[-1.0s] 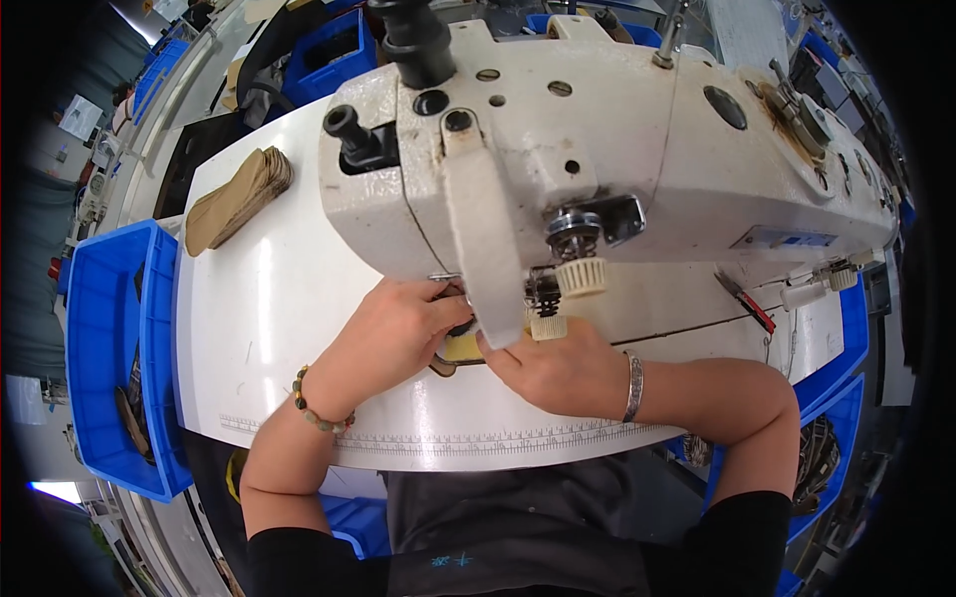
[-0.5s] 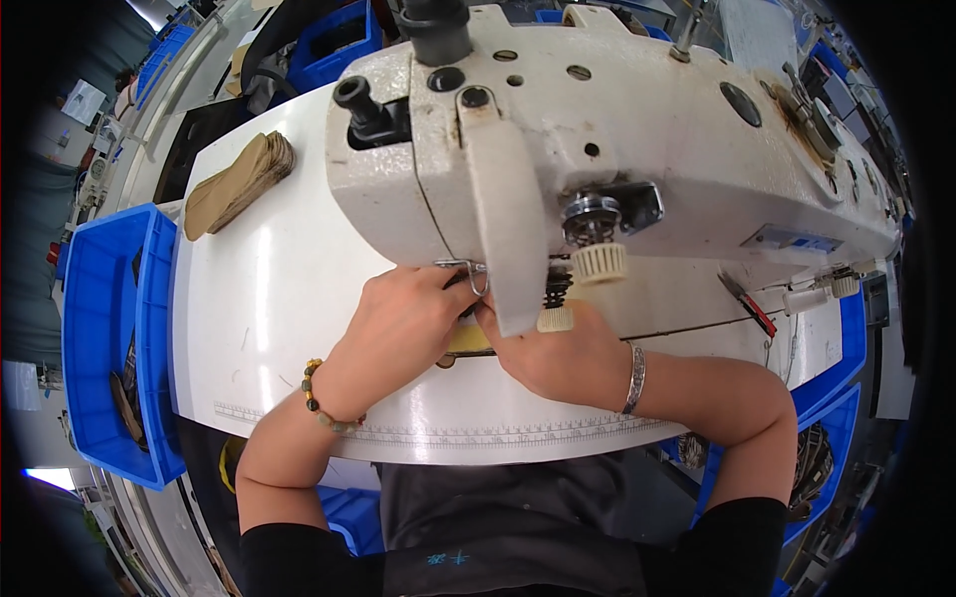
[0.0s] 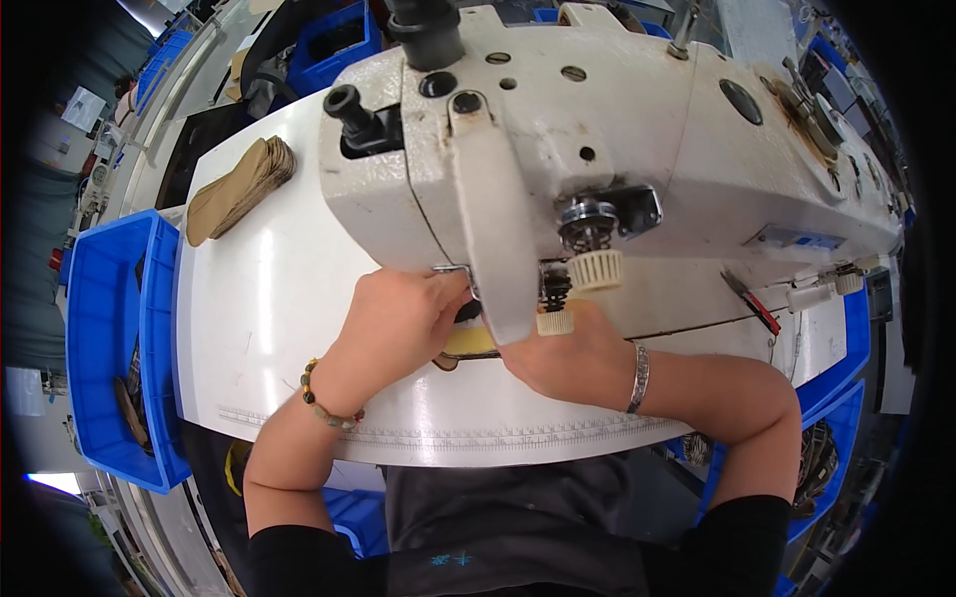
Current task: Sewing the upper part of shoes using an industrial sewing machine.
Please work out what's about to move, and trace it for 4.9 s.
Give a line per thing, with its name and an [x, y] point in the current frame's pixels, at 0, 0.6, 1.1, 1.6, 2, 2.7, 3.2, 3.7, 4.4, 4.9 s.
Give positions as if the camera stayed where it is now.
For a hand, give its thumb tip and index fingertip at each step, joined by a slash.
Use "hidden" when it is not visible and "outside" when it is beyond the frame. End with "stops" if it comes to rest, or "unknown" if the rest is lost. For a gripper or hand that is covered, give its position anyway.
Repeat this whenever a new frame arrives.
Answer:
dark patterned shoe upper with tan lining: [468, 306] [471, 308] [368, 264] hidden hidden [365, 225] [361, 236] [353, 252] [355, 275] [347, 272]
left hand: [447, 300]/[454, 293] [454, 302]/[460, 299] [448, 313]/[450, 296] [424, 301]/[441, 280] [445, 297]/[461, 285] [447, 308]/[471, 285] [453, 311]/[471, 291] [453, 308]/[467, 284] [448, 315]/[472, 294] [444, 302]/[450, 294]
right hand: [514, 342]/[494, 319] [512, 343]/[495, 320] [511, 329]/[527, 311] [517, 314]/[526, 311] [527, 315]/[535, 312] [503, 308]/[513, 304] [523, 328]/[509, 315] [518, 325]/[519, 317] [515, 350]/[534, 353] [525, 345]/[534, 345]

